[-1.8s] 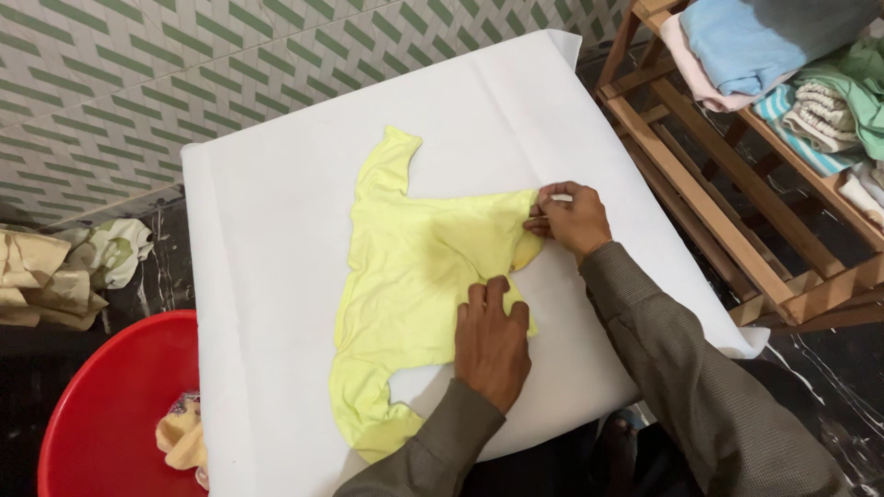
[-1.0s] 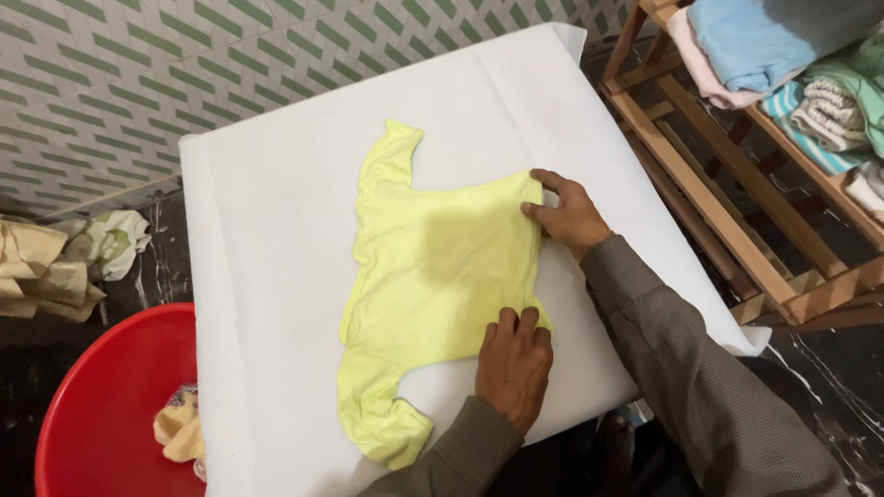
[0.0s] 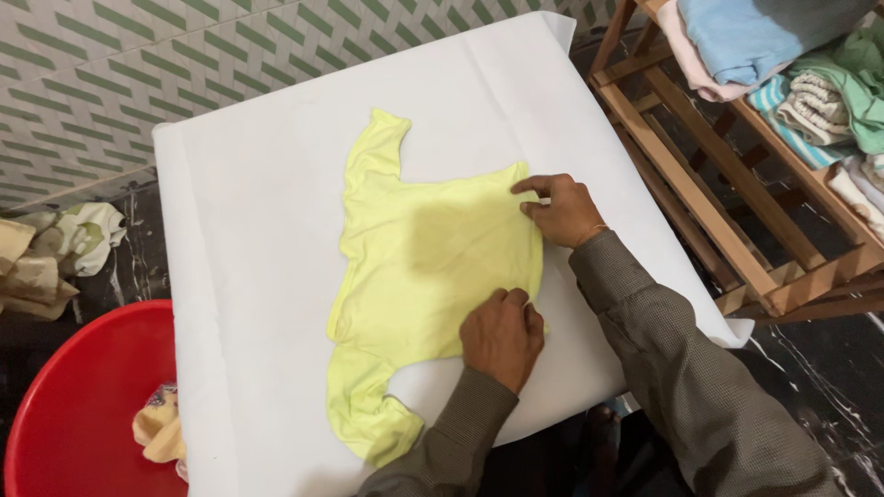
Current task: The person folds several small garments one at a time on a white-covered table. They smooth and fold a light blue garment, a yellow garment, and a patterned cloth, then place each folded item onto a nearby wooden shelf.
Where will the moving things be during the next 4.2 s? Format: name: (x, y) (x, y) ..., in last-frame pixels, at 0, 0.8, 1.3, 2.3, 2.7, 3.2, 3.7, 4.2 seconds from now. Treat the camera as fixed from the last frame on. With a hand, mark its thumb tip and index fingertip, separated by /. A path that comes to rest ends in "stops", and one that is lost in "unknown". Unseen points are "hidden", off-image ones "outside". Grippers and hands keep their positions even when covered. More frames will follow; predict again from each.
yellow long-sleeved baby shirt: (425, 269) (433, 272) (439, 271) (442, 271) (437, 270) (439, 290) (442, 290) (430, 293)
left hand: (531, 311)/(522, 313) (548, 349)/(541, 344) (384, 157)/(353, 136) (374, 163)/(358, 129) (353, 156)/(341, 126) (363, 237)/(362, 202) (382, 252)/(347, 196) (386, 252)/(353, 190)
right hand: (523, 207)/(516, 192) (532, 203)/(532, 171) (483, 233)/(490, 187) (527, 179)/(530, 169) (530, 180)/(533, 171) (552, 253)/(540, 238) (531, 229)/(538, 226) (392, 182)/(416, 189)

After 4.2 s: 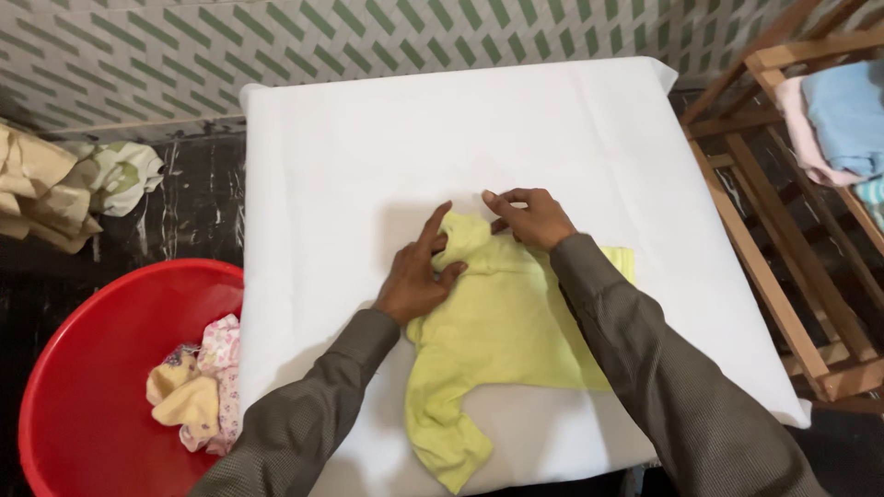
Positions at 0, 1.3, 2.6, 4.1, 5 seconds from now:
left hand: (466, 268)/(448, 200) (462, 264)/(457, 237) (450, 238)/(450, 228) (378, 372)/(429, 343) (398, 290)/(406, 282)
right hand: (484, 200)/(498, 211) (511, 266)/(514, 247) (605, 258)/(615, 247) (575, 399)/(574, 369) (586, 398)/(586, 389)

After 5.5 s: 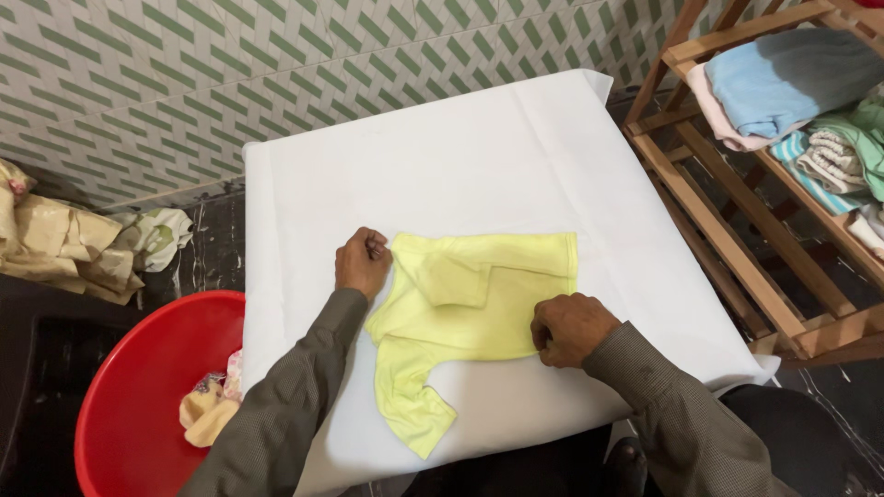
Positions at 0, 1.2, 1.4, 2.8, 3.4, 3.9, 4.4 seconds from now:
yellow long-sleeved baby shirt: (467, 301) (468, 287) (468, 284) (465, 274) (472, 276) (482, 274) (483, 271)
left hand: (385, 251)/(382, 244) (380, 289)/(401, 284) (385, 284)/(401, 278) (391, 279)/(382, 264) (428, 322)/(441, 306) (428, 314)/(433, 294) (420, 312)/(435, 291)
right hand: (552, 354)/(551, 350) (548, 303)/(551, 303) (548, 303)/(555, 300) (452, 189)/(440, 190) (494, 238)/(474, 245) (530, 276)/(504, 279) (504, 270)/(503, 258)

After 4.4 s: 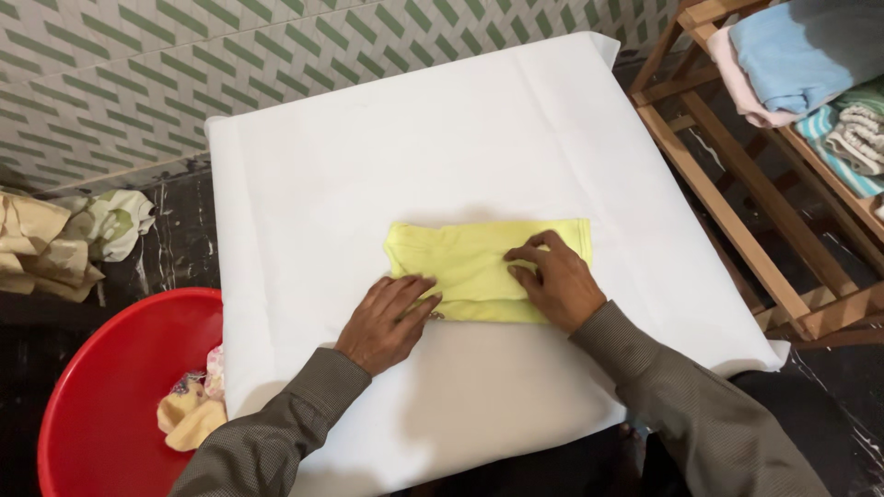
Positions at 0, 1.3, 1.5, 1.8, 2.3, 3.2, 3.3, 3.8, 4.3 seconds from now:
left hand: (419, 317)/(434, 295) (563, 305)/(558, 275) (562, 302)/(557, 293) (555, 281)/(551, 277) (555, 279)/(551, 273) (526, 254)/(532, 232) (474, 225)/(485, 209) (405, 230)/(391, 233) (411, 235)/(413, 223)
right hand: (510, 269)/(508, 255) (580, 274)/(597, 225) (587, 262)/(590, 240) (588, 277)/(594, 271) (574, 266)/(594, 223) (549, 265)/(575, 253) (550, 264)/(576, 251) (560, 257)/(578, 249) (562, 251)/(584, 251)

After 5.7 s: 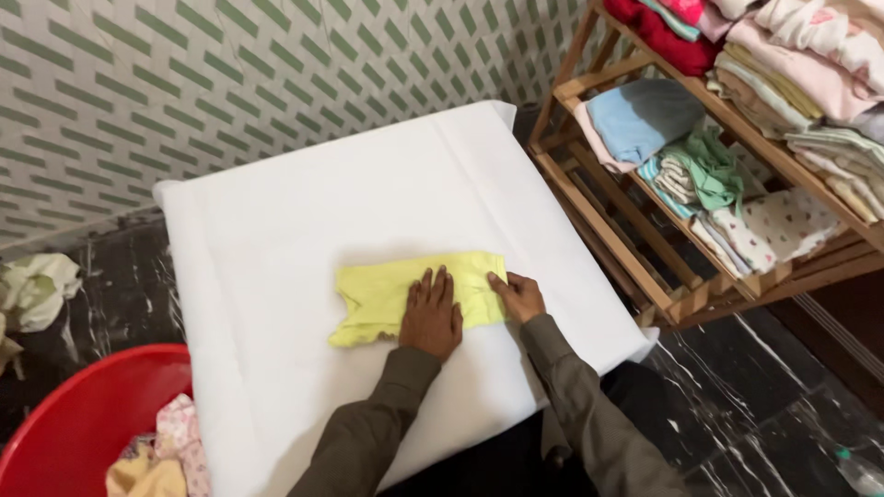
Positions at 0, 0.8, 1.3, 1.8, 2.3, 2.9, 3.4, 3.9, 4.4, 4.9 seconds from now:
yellow long-sleeved baby shirt: (414, 294) (412, 282) (418, 283) (485, 291) (455, 294) (458, 301) (468, 300) (468, 314) (469, 312) (463, 307)
left hand: (457, 308)/(446, 276) (457, 296)/(446, 269) (465, 296)/(455, 270) (502, 296)/(499, 271) (421, 267)/(458, 269) (438, 295)/(435, 284) (471, 310)/(465, 285) (460, 294)/(464, 284) (446, 304)/(460, 300) (449, 311)/(451, 310)
right hand: (491, 277)/(493, 287) (474, 260)/(486, 257) (485, 262)/(494, 255) (546, 259)/(555, 251) (470, 269)/(477, 249) (490, 279)/(486, 253) (498, 290)/(493, 264) (487, 293)/(487, 279) (488, 291)/(484, 285) (475, 288)/(498, 287)

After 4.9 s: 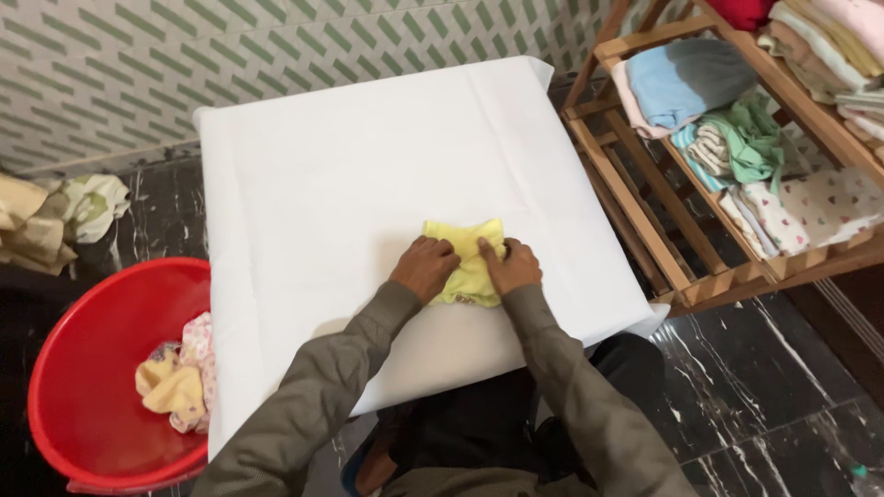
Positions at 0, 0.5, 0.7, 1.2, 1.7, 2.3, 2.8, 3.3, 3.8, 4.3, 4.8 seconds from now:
yellow long-sleeved baby shirt: (466, 261) (478, 224) (496, 231) (479, 272) (471, 291) (463, 310) (508, 299) (661, 196) outside outside outside
left hand: (451, 263)/(453, 262) (477, 266)/(475, 248) (469, 256)/(484, 259) (442, 273)/(461, 270) (452, 290)/(444, 271) (464, 280)/(471, 272) (487, 288)/(499, 277) (632, 193)/(638, 171) outside outside outside
right hand: (479, 243)/(503, 246) (480, 239)/(490, 218) (480, 258)/(473, 236) (463, 270)/(470, 234) (477, 284)/(481, 254) (494, 292)/(486, 268) (570, 310)/(536, 322) (687, 201)/(682, 188) outside outside outside

